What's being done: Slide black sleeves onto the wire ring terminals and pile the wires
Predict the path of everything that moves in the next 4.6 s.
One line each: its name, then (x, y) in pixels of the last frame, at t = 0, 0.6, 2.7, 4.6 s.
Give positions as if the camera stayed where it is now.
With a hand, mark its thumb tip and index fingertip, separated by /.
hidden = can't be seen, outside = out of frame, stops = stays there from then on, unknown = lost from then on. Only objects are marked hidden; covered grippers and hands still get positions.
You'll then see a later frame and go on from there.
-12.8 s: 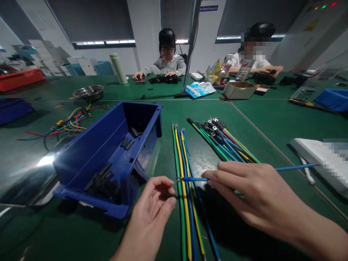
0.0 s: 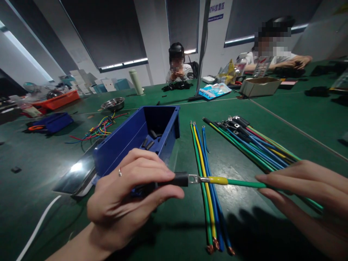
green-yellow wire with yellow collar: (261, 186) (266, 194) hidden hidden
black sleeve: (175, 180) (191, 192) hidden hidden
left hand: (179, 189)/(172, 180) (190, 204)/(189, 183) (214, 221)/(230, 203) (197, 205)/(213, 189)
right hand: (264, 187)/(253, 181) (265, 195)/(258, 192) (286, 152)/(266, 134) (234, 213)/(226, 169)

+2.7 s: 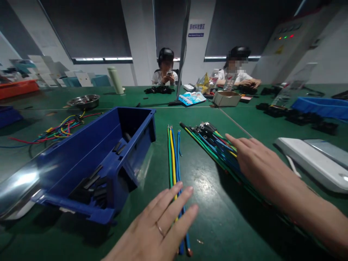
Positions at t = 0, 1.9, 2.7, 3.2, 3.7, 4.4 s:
yellow-green wire with ring terminal: (174, 175) (174, 175) (174, 175) (174, 175) (174, 175) (196, 161)
left hand: (176, 225)/(192, 204) (163, 210)/(178, 192) (153, 205)/(171, 187) (160, 207)/(169, 188) (160, 204)/(177, 186) outside/(200, 182)
right hand: (237, 154)/(225, 139) (193, 213)/(191, 171) (177, 217)/(173, 202) (171, 222)/(175, 207) (172, 221)/(176, 202) (208, 174)/(199, 150)

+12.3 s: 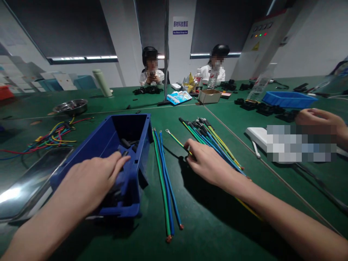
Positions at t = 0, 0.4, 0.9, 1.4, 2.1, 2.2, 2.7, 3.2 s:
yellow-green wire with ring terminal: (209, 168) (229, 144) (239, 161) (236, 165) (233, 163) (234, 164) (232, 161) (228, 160)
black sleeve: hidden hidden (176, 177) (181, 182) (188, 173) (189, 174) (189, 178) (188, 178)
right hand: (191, 156)/(187, 153) (208, 144)/(207, 141) (228, 165)/(223, 161) (223, 170)/(216, 166) (223, 167)/(217, 164) (222, 168)/(217, 165) (219, 169)/(212, 164) (220, 165)/(214, 163)

